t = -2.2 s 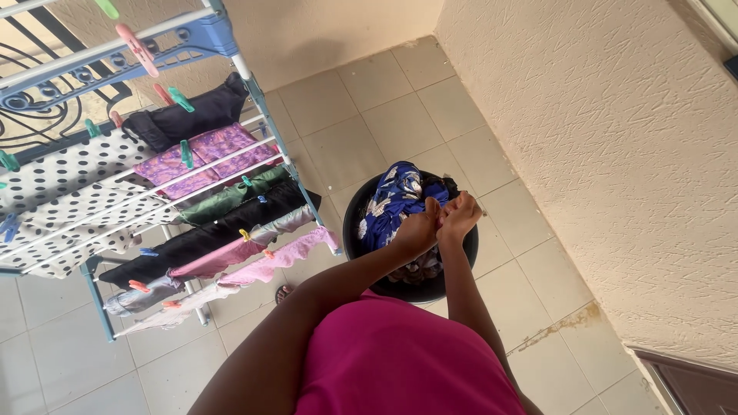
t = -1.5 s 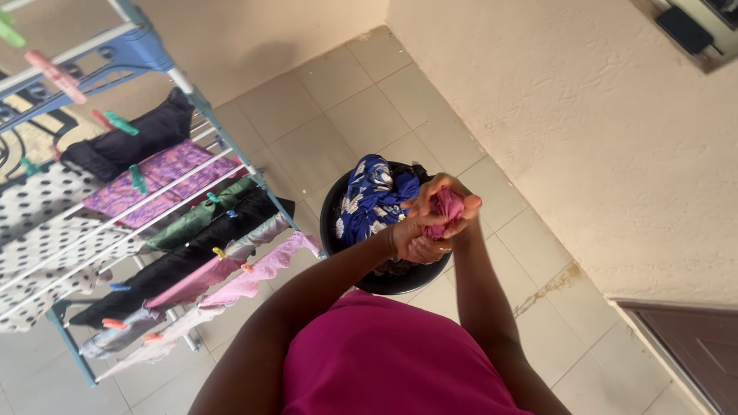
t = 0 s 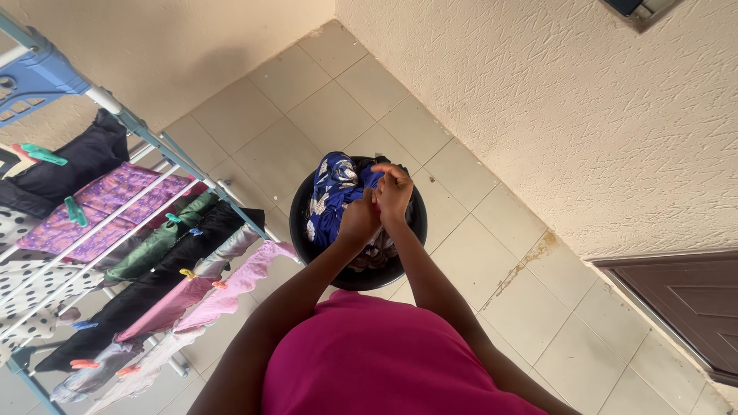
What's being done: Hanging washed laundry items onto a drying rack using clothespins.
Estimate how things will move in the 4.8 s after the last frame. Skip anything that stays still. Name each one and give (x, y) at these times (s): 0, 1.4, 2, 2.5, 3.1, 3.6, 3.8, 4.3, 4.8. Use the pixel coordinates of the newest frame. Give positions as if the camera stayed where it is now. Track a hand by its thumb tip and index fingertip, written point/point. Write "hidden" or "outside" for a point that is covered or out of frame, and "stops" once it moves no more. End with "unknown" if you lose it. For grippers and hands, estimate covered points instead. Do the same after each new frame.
pink underwear: (377, 201) (352, 171) (351, 210) (316, 227) (178, 366) outside outside outside outside
left hand: (382, 209)/(372, 202) (222, 197)/(250, 180) (334, 210)/(331, 179) (285, 241)/(272, 235) (110, 383)/(120, 374) outside outside outside outside
right hand: (388, 169)/(375, 171) (459, 145)/(456, 142) (358, 174)/(351, 173) (357, 175)/(351, 170) (183, 339)/(161, 332) (145, 336)/(138, 336) (86, 377)/(71, 379) outside outside

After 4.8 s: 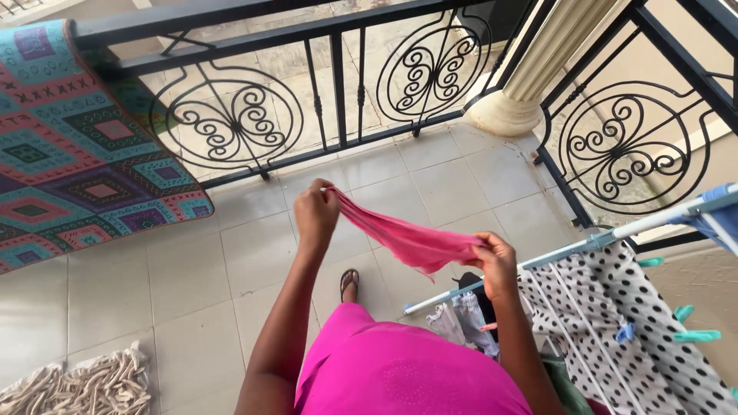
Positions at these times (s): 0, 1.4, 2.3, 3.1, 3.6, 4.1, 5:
pink underwear: (415, 243) (558, 116) (674, 99) (685, 101) outside (704, 115) (672, 149)
left hand: (329, 190)/(330, 186) (527, 62)/(527, 64) (683, 33)/(678, 40) (694, 80)/(684, 105) (687, 101)/(729, 96) outside/(737, 104) (690, 130)/(687, 147)
right hand: (474, 244)/(473, 237) (663, 147)/(669, 144) outside/(725, 170) outside/(718, 121) outside outside (674, 162)/(701, 168)

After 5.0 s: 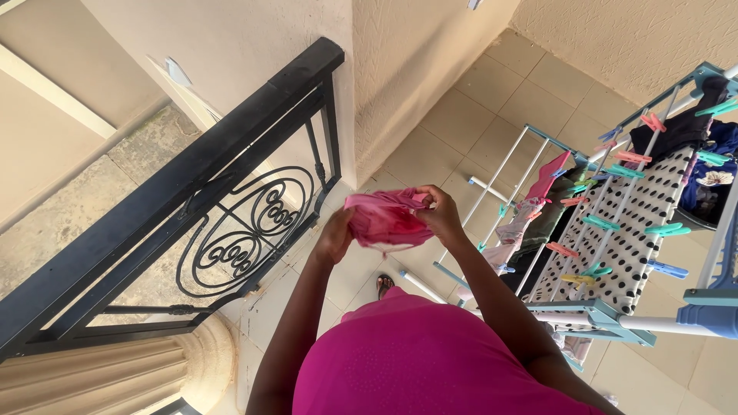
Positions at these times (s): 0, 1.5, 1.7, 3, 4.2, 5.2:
pink underwear: (387, 218) (386, 219) (386, 219) (387, 184) (390, 159) (453, 132)
left hand: (353, 206)/(365, 201) (345, 197)/(385, 200) (355, 191)/(376, 204) (396, 193)/(400, 167) (399, 118)/(392, 123) (425, 115)/(422, 110)
right hand: (415, 216)/(411, 191) (431, 205)/(413, 210) (426, 209)/(427, 206) (400, 208)/(403, 194) (380, 150)/(395, 117) (506, 145)/(511, 130)

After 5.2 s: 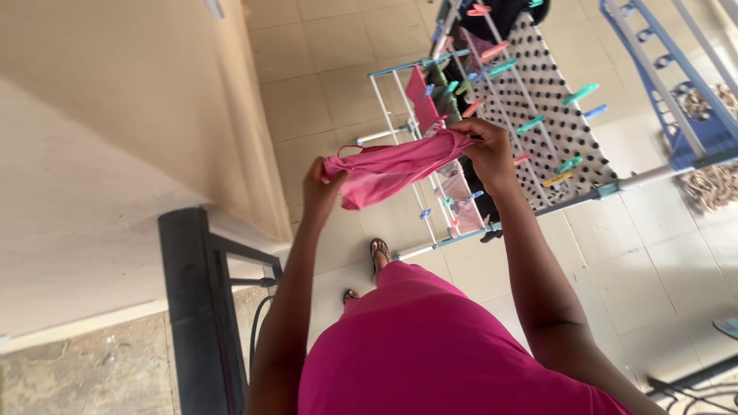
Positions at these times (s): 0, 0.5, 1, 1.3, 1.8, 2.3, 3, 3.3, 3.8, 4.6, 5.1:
pink underwear: (394, 167) (425, 116) (421, 46) (400, 16) outside outside (414, 25) (404, 51) (401, 62) (408, 61) (413, 56)
left hand: (346, 172)/(336, 168) (371, 104)/(358, 95) (383, 55)/(381, 53) (383, 35)/(385, 44) (374, 26)/(375, 15) (382, 23)/(386, 22) (397, 52)/(405, 46) (385, 81)/(388, 76) (388, 84)/(385, 82) (391, 70)/(391, 68) (390, 61)/(388, 61)
right hand: (457, 145)/(450, 129) (483, 136)/(480, 125) (479, 98)/(473, 88) (472, 88)/(464, 85) (436, 100)/(434, 98) (418, 107)/(420, 101) (422, 130)/(429, 122) (410, 134)/(422, 127) (408, 143)/(412, 145) (422, 151)/(418, 154) (427, 157)/(425, 158)

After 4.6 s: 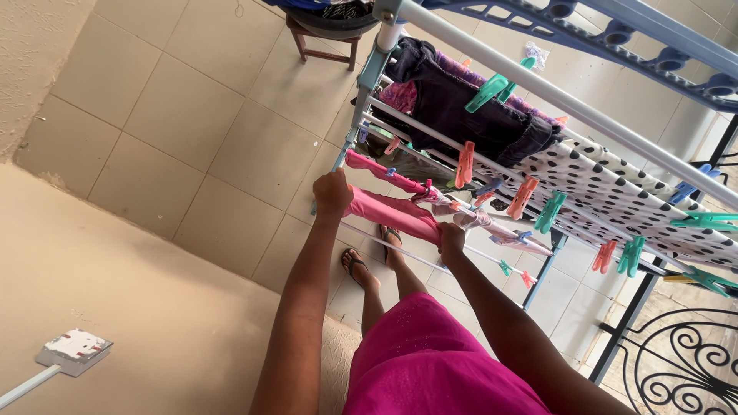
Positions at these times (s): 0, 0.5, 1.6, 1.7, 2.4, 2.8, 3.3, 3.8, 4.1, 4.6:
pink underwear: (392, 214) (389, 198) (384, 203) (385, 202) (337, 228) (337, 228) (337, 228) hidden hidden hidden
left hand: (342, 181)/(340, 180) (330, 173)/(327, 174) (328, 172)/(327, 171) (332, 176)/(328, 172) (291, 231)/(290, 230) (207, 210)/(209, 210) (69, 175)/(80, 178) (45, 77)/(61, 83) outside outside
right hand: (440, 223)/(439, 230) (449, 222)/(446, 223) (439, 216)/(438, 223) (441, 216)/(441, 220) (353, 206)/(355, 208) (284, 185)/(284, 187) (223, 154)/(224, 158) (196, 52)/(200, 51) outside outside

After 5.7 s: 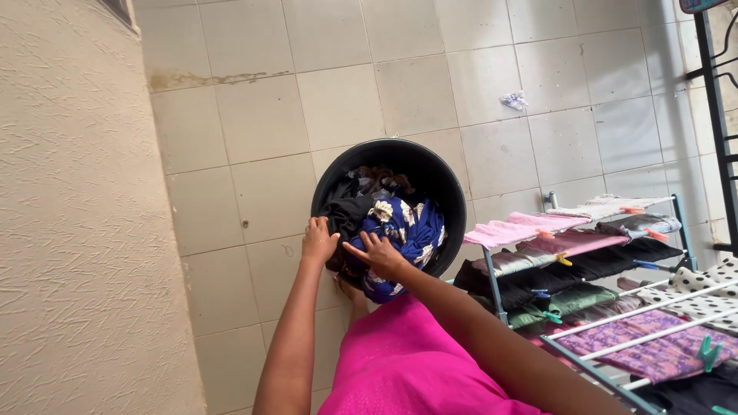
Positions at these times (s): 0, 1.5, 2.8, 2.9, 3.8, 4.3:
blue floral garment: (401, 236) (444, 191) (427, 190) stops
black garment: (346, 225) (423, 249) (404, 255) stops
white garment: hidden (361, 224) (374, 215) (387, 216) (377, 243) (378, 259)
left hand: (338, 235)/(325, 219) (440, 289)/(437, 278) (367, 261)/(366, 258) (366, 256)/(361, 252) (384, 251)/(370, 233) (374, 262)/(366, 239)
right hand: (373, 265)/(343, 241) (468, 199)/(480, 195) (398, 222)/(406, 217) (413, 214)/(419, 211) (379, 262)/(384, 256) (360, 209)/(352, 201)

